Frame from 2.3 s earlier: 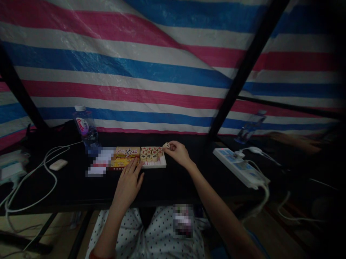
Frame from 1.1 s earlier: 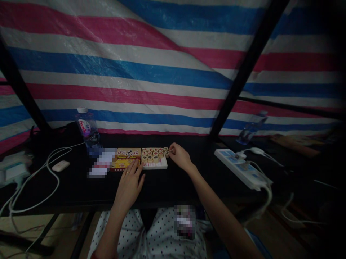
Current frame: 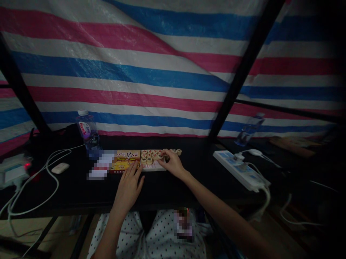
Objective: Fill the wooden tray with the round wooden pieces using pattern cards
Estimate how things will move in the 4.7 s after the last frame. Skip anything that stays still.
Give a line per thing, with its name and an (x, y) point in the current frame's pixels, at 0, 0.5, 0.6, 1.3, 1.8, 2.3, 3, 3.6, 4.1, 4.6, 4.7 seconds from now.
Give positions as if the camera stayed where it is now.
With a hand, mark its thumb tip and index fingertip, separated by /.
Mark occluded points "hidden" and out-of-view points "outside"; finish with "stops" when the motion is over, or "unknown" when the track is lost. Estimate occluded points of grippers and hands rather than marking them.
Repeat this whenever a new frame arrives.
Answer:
round wooden chess piece: (162, 158) (172, 156) (172, 156) (171, 156) hidden hidden (171, 156) stops
round wooden chess piece: (150, 160) (150, 160) (150, 160) (150, 160) (150, 160) (150, 159) (181, 155) (178, 156) stops
right hand: (160, 160)/(161, 157) (172, 158)/(174, 155) (172, 159)/(174, 155) (173, 159)/(173, 159) (155, 163)/(157, 161) (146, 164)/(150, 158) (178, 157)/(180, 152) (178, 159)/(179, 154) (177, 158)/(175, 151) (145, 164)/(147, 160) (144, 165)/(146, 160)

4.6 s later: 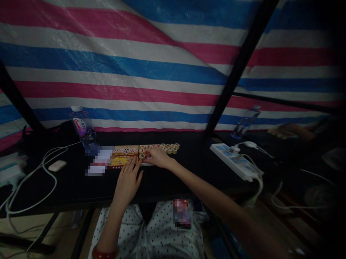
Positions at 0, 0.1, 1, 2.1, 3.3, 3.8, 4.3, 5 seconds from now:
round wooden chess piece: (142, 156) (143, 155) (182, 146) (181, 150) stops
right hand: (144, 159)/(145, 155) (143, 160)/(144, 155) (178, 147)/(179, 142) (180, 151)/(181, 145) (180, 151)/(179, 149) (180, 151)/(180, 149) (168, 150)/(168, 147) (159, 153)/(159, 151)

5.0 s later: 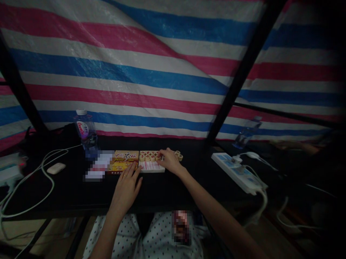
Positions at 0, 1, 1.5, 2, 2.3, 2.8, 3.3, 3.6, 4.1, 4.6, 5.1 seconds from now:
round wooden chess piece: (158, 158) (169, 158) (168, 161) (167, 161) hidden hidden hidden (166, 161) stops
round wooden chess piece: (152, 158) (152, 158) (152, 158) (152, 158) (152, 158) (154, 157) (168, 158) (173, 160) (171, 163) stops
right hand: (159, 160)/(160, 158) (168, 160)/(169, 157) (168, 165)/(169, 162) (169, 164)/(168, 160) (163, 160)/(164, 156) (153, 160)/(155, 157) (163, 159)/(166, 157) (173, 162)/(176, 160) (172, 164)/(174, 162) (169, 161)/(171, 158) (150, 159)/(150, 156)

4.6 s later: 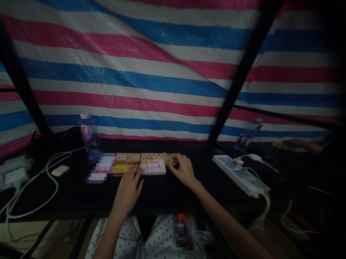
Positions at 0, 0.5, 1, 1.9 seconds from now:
round wooden chess piece: (149, 160) (149, 160) (150, 161) (178, 165)
right hand: (169, 163)/(172, 161) (151, 162)/(151, 159) (149, 163)/(150, 160) (177, 166)/(179, 163)

